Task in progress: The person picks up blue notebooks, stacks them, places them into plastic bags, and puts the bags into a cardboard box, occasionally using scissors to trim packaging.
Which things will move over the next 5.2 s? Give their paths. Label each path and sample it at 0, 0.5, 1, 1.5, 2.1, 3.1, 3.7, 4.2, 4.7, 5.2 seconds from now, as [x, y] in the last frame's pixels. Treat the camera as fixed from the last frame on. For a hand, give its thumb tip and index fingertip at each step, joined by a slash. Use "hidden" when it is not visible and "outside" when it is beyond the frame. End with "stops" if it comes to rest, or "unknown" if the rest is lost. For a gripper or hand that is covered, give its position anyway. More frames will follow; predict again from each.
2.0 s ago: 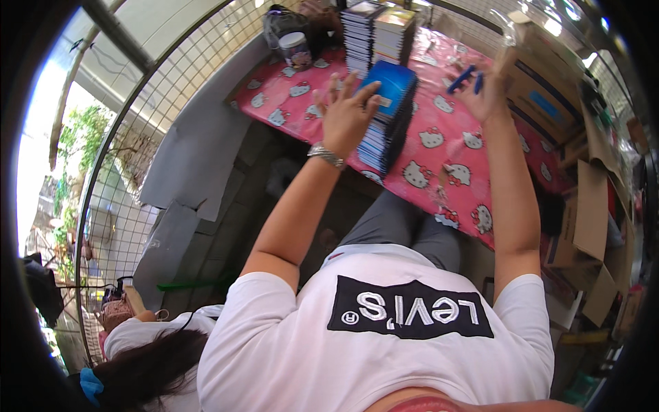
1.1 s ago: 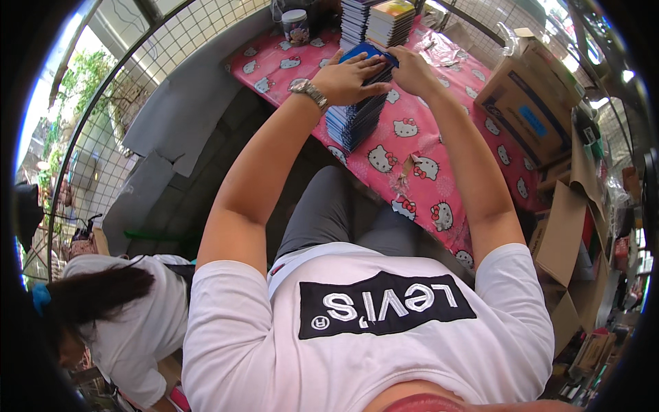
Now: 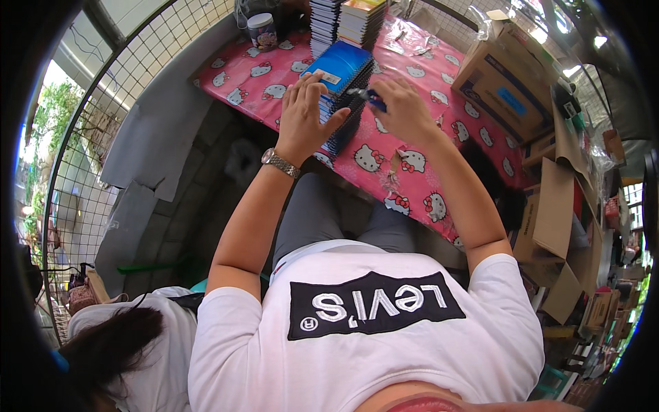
blue-handled cutting pliers: [372, 99] [368, 100] [364, 98] [357, 104] [356, 109] [356, 114] [357, 118] [364, 120] [366, 121] [366, 126]
left hand: [345, 109]/[328, 89] [336, 101]/[328, 98] [313, 100]/[315, 97] [339, 110]/[327, 109] [338, 110]/[332, 110] [333, 116]/[330, 117] [334, 118]/[331, 118] [335, 121]/[331, 120] [327, 121]/[325, 121] [326, 120]/[326, 123]
right hand: [372, 106]/[373, 90] [373, 104]/[370, 81] [368, 105]/[373, 91] [369, 111]/[373, 101] [368, 116]/[371, 104] [367, 124]/[367, 107] [367, 124]/[369, 113] [367, 125]/[371, 109] [372, 118]/[373, 111] [371, 127]/[373, 115]

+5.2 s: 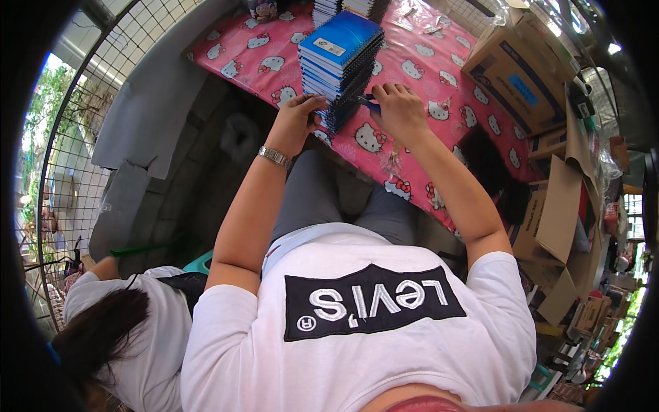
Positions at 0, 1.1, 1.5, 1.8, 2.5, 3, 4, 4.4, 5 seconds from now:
blue-handled cutting pliers: [369, 104] [360, 110] [364, 110] [360, 108] [362, 115] [360, 117] [360, 120] stops
left hand: [324, 97]/[324, 100] [330, 107]/[327, 107] [337, 112]/[329, 109] [335, 109]/[329, 109] [324, 112]/[322, 109] [324, 111]/[322, 110] [325, 117]/[321, 115] [327, 124]/[324, 119] [333, 124]/[328, 119]
right hand: [374, 106]/[376, 93] [366, 116]/[370, 100] [367, 113]/[370, 95] [368, 118]/[370, 106] [373, 114]/[371, 106] [369, 112]/[369, 107] [367, 126]/[369, 112] [367, 121]/[367, 119] [366, 126]/[368, 118]

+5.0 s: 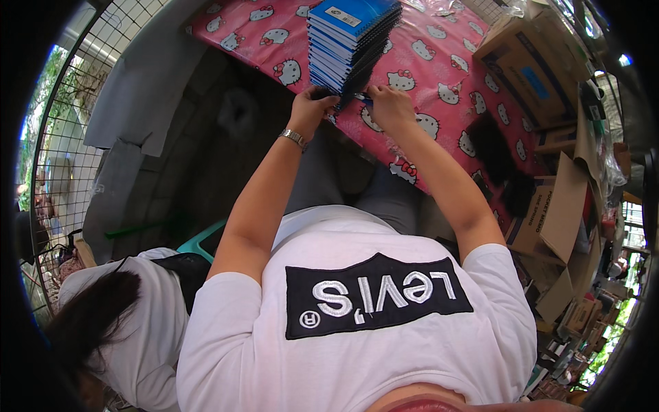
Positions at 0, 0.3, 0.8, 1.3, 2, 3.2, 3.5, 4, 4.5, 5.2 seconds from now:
blue-handled cutting pliers: [364, 99] [360, 101] [361, 103] [364, 103] [364, 107] [388, 131] [390, 133] [388, 124] [360, 110] [358, 111]
bunch of black spiral offcuts: [320, 94] [322, 97] [316, 98] [313, 101] [321, 102] [252, 133] hidden hidden hidden hidden
left hand: [338, 99]/[333, 94] [341, 101]/[335, 97] [333, 98]/[328, 95] [329, 99]/[326, 96] [336, 104]/[332, 99] [253, 129]/[250, 126] [210, 98]/[219, 109] [273, 154]/[275, 152] [339, 110]/[331, 106] [332, 110]/[329, 109]
right hand: [373, 103]/[375, 96] [368, 98]/[370, 91] [369, 103]/[371, 93] [371, 106]/[374, 99] [368, 111]/[371, 101] [387, 136]/[389, 120] [389, 138]/[390, 121] [384, 130]/[388, 114] [367, 113]/[369, 101] [364, 117]/[368, 111]

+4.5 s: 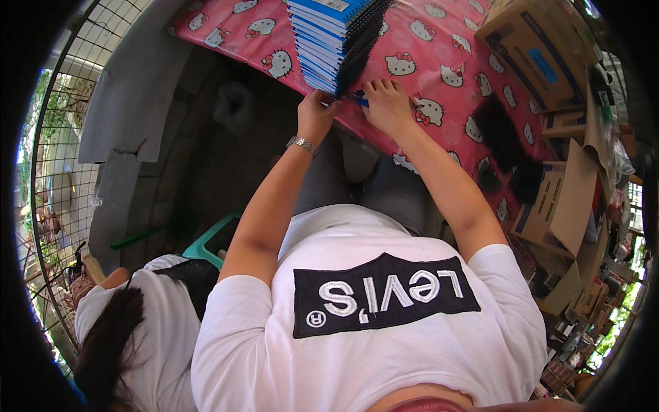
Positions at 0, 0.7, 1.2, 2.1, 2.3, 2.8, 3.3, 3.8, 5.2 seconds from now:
blue-handled cutting pliers: [359, 99] [358, 100] [359, 101] [356, 102] [361, 102] [390, 125] [394, 125] [385, 121] [382, 131]
green plastic stool: [234, 182] [234, 182] [234, 182] [234, 182] [234, 182] [234, 182] [287, 204] [356, 197] [283, 225]
left hand: [337, 101]/[328, 97] [329, 101]/[326, 100] [336, 102]/[334, 101] [341, 104]/[335, 102] [339, 105]/[334, 104] [229, 97]/[241, 105] [293, 223]/[290, 228] [284, 224]/[296, 222] [287, 244]/[289, 249]
right hand: [367, 102]/[369, 89] [364, 106]/[368, 99] [367, 105]/[370, 100] [366, 100]/[370, 96] [366, 107]/[371, 99] [388, 128]/[390, 112] [392, 128]/[395, 114] [384, 123]/[387, 110] [376, 144]/[378, 116]

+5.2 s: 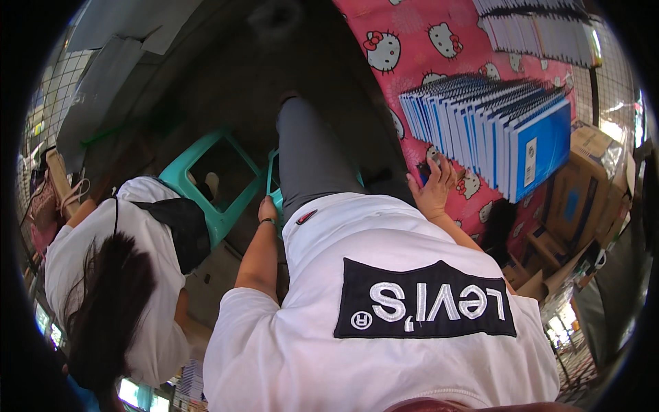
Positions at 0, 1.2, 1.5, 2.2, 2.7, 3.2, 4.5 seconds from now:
blue-handled cutting pliers: [424, 172] [433, 177] [469, 184] stops
clear plastic bag of cards: hidden hidden hidden [568, 298] [568, 294] [558, 301] [396, 243]
green plastic stool: [275, 177] [354, 200] stops
left hand: [270, 195]/[268, 197] [266, 186]/[278, 184] [265, 183]/[278, 177] [272, 181]/[273, 177] [267, 185]/[272, 181] [244, 201]/[247, 193] [365, 198]/[402, 194]
right hand: [410, 176]/[431, 157] [427, 172]/[435, 157] [466, 185]/[473, 175] [564, 293]/[557, 295] [565, 295]/[559, 300] [566, 263]/[572, 268] [396, 269]/[424, 244]

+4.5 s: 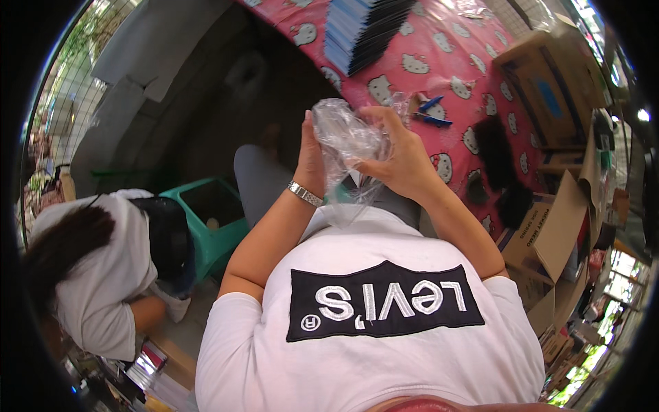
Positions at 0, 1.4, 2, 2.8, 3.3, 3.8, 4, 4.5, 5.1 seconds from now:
clear plastic bag of cards: [352, 144] [338, 134] [337, 144] [343, 138] [415, 108] [421, 114] [412, 116] [411, 118] [422, 113]
left hand: [303, 111]/[346, 110] [292, 126]/[326, 115] [288, 124]/[323, 111] [306, 120]/[349, 113] [388, 103]/[421, 128] [413, 150]/[399, 88] [405, 148]/[396, 95] [400, 148]/[392, 104] [409, 95]/[401, 93]
right hand: [357, 158]/[365, 107] [367, 164]/[355, 134] [350, 178]/[327, 163] [350, 157]/[345, 117] [423, 110]/[423, 92] [422, 111]/[424, 98] [412, 115]/[415, 112] [422, 113]/[414, 108] [423, 112]/[421, 93]

